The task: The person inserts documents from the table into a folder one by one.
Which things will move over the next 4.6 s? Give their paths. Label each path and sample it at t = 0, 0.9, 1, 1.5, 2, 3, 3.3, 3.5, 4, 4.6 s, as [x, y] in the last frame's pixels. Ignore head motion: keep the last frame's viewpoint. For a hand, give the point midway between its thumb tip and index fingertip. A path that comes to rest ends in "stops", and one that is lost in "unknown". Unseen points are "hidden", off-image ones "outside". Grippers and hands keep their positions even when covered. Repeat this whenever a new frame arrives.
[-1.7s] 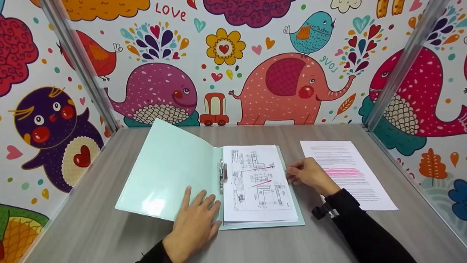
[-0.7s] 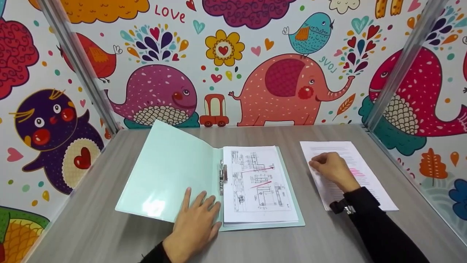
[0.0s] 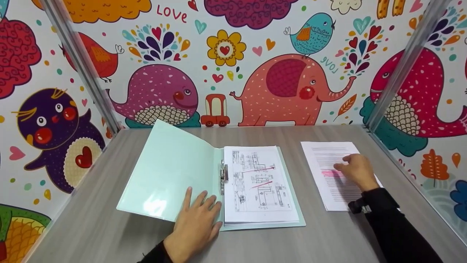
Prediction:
printed sheet with pink highlighting: [346, 174] [346, 174] [345, 174] [339, 174] [336, 174] [327, 176] [326, 175] [326, 175] [328, 175] [333, 172]
right hand: [341, 167] [357, 175] [357, 175] [359, 172] [356, 175] [354, 175] [351, 175] [351, 176] [354, 174] [361, 168]

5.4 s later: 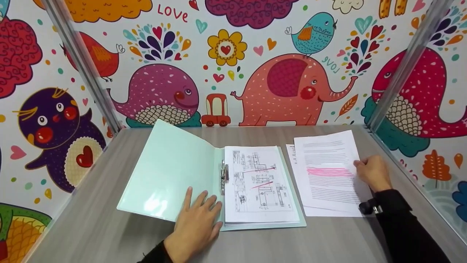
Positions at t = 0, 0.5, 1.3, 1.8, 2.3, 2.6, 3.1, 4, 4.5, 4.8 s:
printed sheet with pink highlighting: [331, 172] [330, 169] [325, 156] [312, 153] [296, 154] [290, 159] [280, 167] [263, 177] [259, 179] [258, 180]
right hand: [358, 168] [359, 165] [356, 155] [341, 152] [326, 154] [318, 157] [305, 162] [287, 169] [282, 171] [281, 172]

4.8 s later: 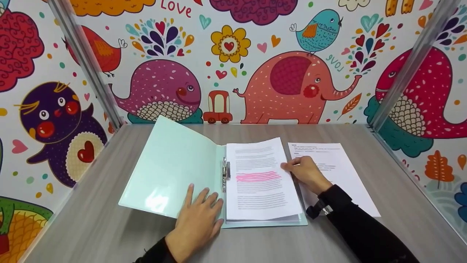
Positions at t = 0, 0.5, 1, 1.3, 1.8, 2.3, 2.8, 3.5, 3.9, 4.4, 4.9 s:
printed sheet with black and red text: [329, 177] [329, 177] [329, 177] [329, 177] [329, 177] [329, 177] [329, 177] [330, 177] [330, 177] [329, 173] [326, 164]
right hand: [283, 170] [283, 171] [287, 171] [291, 171] [309, 167] [334, 170] [346, 177] [349, 177] [351, 178] [355, 173] [355, 168]

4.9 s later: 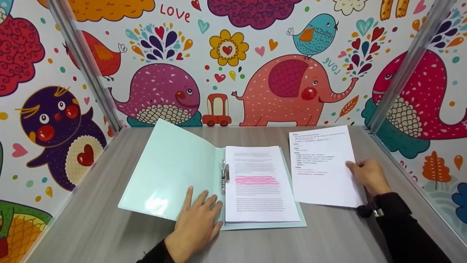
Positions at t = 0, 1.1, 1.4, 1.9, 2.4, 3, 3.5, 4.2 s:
printed sheet with black and red text: [325, 166] [329, 152] [326, 153] [308, 159] [290, 166] [276, 172] [266, 179] [259, 180]
right hand: [353, 169] [359, 158] [355, 159] [335, 163] [315, 167] [300, 170] [291, 174] [283, 176]

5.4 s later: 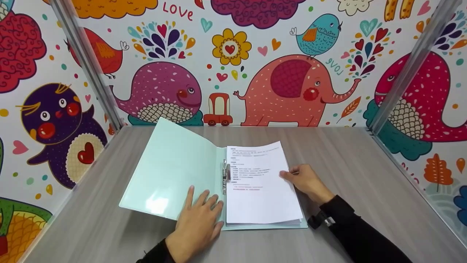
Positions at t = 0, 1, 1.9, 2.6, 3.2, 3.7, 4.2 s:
right hand: [282, 179] [290, 180] [280, 176] [248, 166] [226, 165] [223, 166] [223, 165]

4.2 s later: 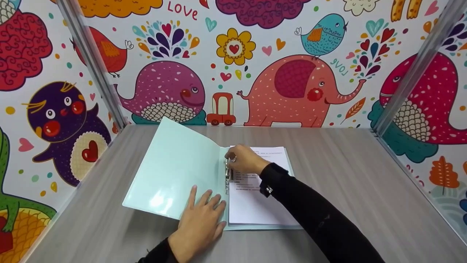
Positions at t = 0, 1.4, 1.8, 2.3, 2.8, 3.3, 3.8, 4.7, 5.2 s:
metal folder clamp lever: [227, 166] [227, 170] [226, 174] [226, 177] [226, 175] [225, 177] [226, 181] [226, 183] [226, 184]
right hand: [226, 164] [222, 170] [223, 177] [222, 180] [224, 173] [221, 178] [221, 182] [227, 189] [227, 192]

